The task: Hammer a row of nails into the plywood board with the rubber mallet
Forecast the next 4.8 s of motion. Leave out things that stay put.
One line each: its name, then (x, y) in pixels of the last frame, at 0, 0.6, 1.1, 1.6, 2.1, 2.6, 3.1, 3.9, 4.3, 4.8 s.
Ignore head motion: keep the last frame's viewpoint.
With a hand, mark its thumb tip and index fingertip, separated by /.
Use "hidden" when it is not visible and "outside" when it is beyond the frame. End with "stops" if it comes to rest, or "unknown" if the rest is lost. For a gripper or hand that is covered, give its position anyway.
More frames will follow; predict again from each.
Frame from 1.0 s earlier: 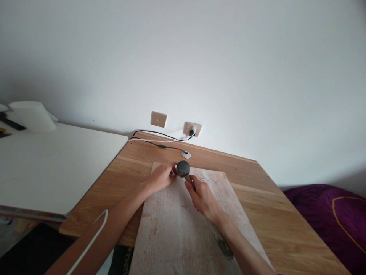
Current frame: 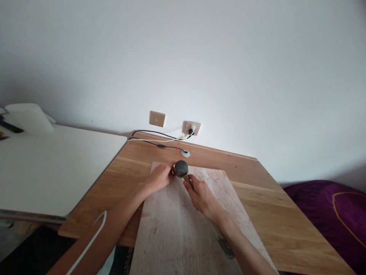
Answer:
rubber mallet: (195, 195) (213, 212) (215, 212) (215, 213) (213, 213) (193, 194) (191, 193) (191, 195) (191, 195) (205, 206)
small metal nail: (185, 207) (177, 184) (172, 169) (169, 171) (170, 173) stops
left hand: (172, 175)/(178, 170) (186, 207)/(189, 209) (171, 173)/(174, 173) (168, 173)/(170, 173) (169, 175)/(170, 175) (167, 176)/(172, 169) (166, 175)/(173, 166) stops
right hand: (186, 182)/(184, 187) (201, 198)/(198, 203) (202, 197)/(199, 202) (202, 198)/(201, 204) (200, 199)/(200, 207) (180, 179)/(181, 185) (179, 179)/(177, 184) (179, 180)/(177, 185) (180, 180)/(179, 185) (191, 189)/(193, 188)

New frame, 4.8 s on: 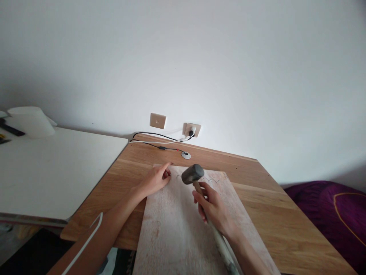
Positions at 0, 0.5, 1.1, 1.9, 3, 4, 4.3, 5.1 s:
rubber mallet: (207, 208) (229, 232) (210, 226) (202, 242) stops
plywood board: (191, 226) (191, 226) (191, 226) (191, 226) (196, 213) (271, 217) stops
left hand: (168, 177)/(174, 165) (169, 176)/(174, 166) (170, 172)/(171, 168) (163, 188)/(167, 181) (153, 210)/(152, 202) (225, 201)/(231, 198) (220, 191)/(219, 188) (220, 172)/(218, 162)
right hand: (192, 190)/(194, 189) (226, 212)/(223, 217) (223, 218)/(218, 221) (263, 244)/(257, 233) (255, 244)/(251, 228) (332, 246)/(326, 240) (340, 240)/(341, 234) (331, 245)/(332, 244)

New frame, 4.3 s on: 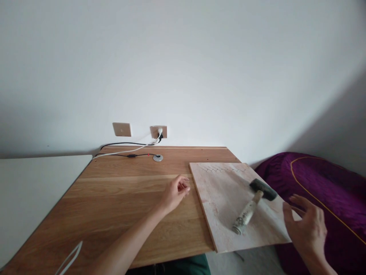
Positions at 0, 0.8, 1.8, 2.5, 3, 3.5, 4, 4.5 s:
plywood board: (236, 200) (239, 201) (166, 235) (160, 238) stops
small metal nail: (207, 170) (207, 170) (207, 170) (136, 190) stops
left hand: (190, 187)/(190, 184) (194, 167)/(191, 159) (123, 174)/(123, 175) (136, 188)/(138, 187) (134, 191)/(136, 191) (133, 192)/(135, 192) stops
right hand: (287, 203)/(289, 197) (286, 208)/(289, 207) unknown

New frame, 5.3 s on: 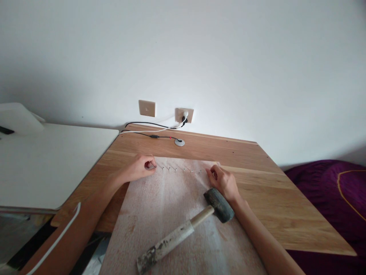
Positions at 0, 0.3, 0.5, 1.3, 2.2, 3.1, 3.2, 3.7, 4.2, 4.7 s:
small metal nail: (156, 167) (156, 167) (156, 167) (157, 167) (158, 167) (160, 181) stops
small metal nail: (206, 171) (207, 171) (207, 171) (206, 170) (207, 170) (207, 169) (208, 170) (202, 169) (174, 192) (171, 196)
left hand: (155, 168)/(152, 169) (155, 168)/(153, 169) (155, 168)/(153, 169) (157, 169)/(156, 168) (160, 169)/(158, 170) (165, 177)/(157, 180) (164, 177)/(157, 179) (162, 169)/(163, 169) stops
right hand: (208, 169)/(211, 176) (208, 170)/(210, 175) (208, 169)/(208, 173) (208, 170)/(206, 172) (208, 170)/(206, 170) (208, 170)/(206, 171) (208, 170)/(206, 171) (203, 168)/(204, 170) (176, 193)/(176, 195) (177, 195)/(174, 193)

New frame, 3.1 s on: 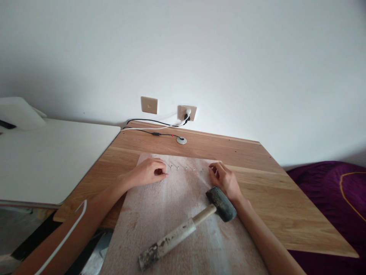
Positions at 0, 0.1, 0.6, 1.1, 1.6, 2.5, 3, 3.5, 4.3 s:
small metal nail: (209, 168) (210, 168) (205, 167) (176, 190) (172, 194) stops
small metal nail: (201, 170) (201, 170) (201, 170) (201, 170) (201, 170) (186, 167) (186, 167) (183, 172) (183, 172)
left hand: (167, 174)/(159, 178) (166, 174)/(159, 177) (164, 167)/(165, 166) (163, 167)/(167, 166) (163, 167)/(166, 166) (164, 166)/(164, 168) (164, 166)/(162, 167) (164, 167)/(165, 166) (168, 172)/(164, 174)
right hand: (210, 169)/(208, 169) (210, 169)/(209, 169) (206, 167)/(206, 168) (178, 191)/(177, 193) (179, 193)/(176, 191) (185, 167)/(190, 169) (189, 167)/(187, 168) (189, 166)/(185, 166) (192, 166)/(197, 170)

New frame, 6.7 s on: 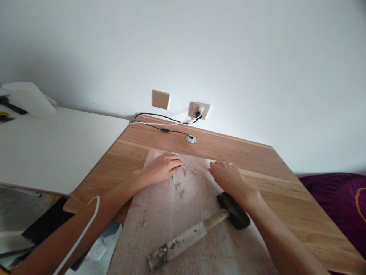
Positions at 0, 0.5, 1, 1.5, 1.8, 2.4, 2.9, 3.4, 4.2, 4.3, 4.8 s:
plywood board: (191, 215) (191, 215) (191, 215) (191, 215) (191, 215) (191, 215) (191, 215) (191, 215) (188, 209) (188, 209) (164, 196)
small metal nail: (183, 166) (182, 165) (176, 182) (167, 186) stops
small metal nail: (193, 172) (193, 172) (193, 172) (193, 172) (193, 172) (185, 168) (186, 178) (186, 189) stops
left hand: (180, 168)/(185, 168) (185, 167)/(180, 166) (178, 184)/(176, 184) (168, 172)/(169, 173) (168, 172)/(169, 174) (169, 173)/(170, 174) (169, 172)/(169, 174) (168, 173)/(169, 175) (157, 194)/(160, 180) (142, 242)/(158, 214) (99, 223)/(85, 191)
right hand: (209, 169)/(213, 173) (213, 168)/(212, 173) (216, 170)/(210, 172) (214, 169)/(210, 172) (212, 169)/(204, 170) (186, 164)/(190, 170) (190, 163)/(187, 166) (218, 173)/(213, 170) (251, 219)/(247, 207) (250, 223)/(246, 209) (210, 209)/(209, 196)

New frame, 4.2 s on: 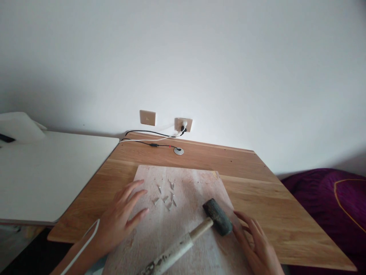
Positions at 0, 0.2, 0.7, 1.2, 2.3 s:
plywood board: (178, 223) (177, 223) (153, 212) (132, 203) (148, 208)
left hand: (144, 210)/(148, 196) (130, 266)/(146, 232) (85, 250)/(72, 216) (61, 228)/(47, 204) (95, 202)/(93, 193)
right hand: (235, 226)/(233, 213) (235, 229)/(232, 216) (198, 220)/(197, 207) (175, 213)/(177, 201) (199, 218)/(201, 203)

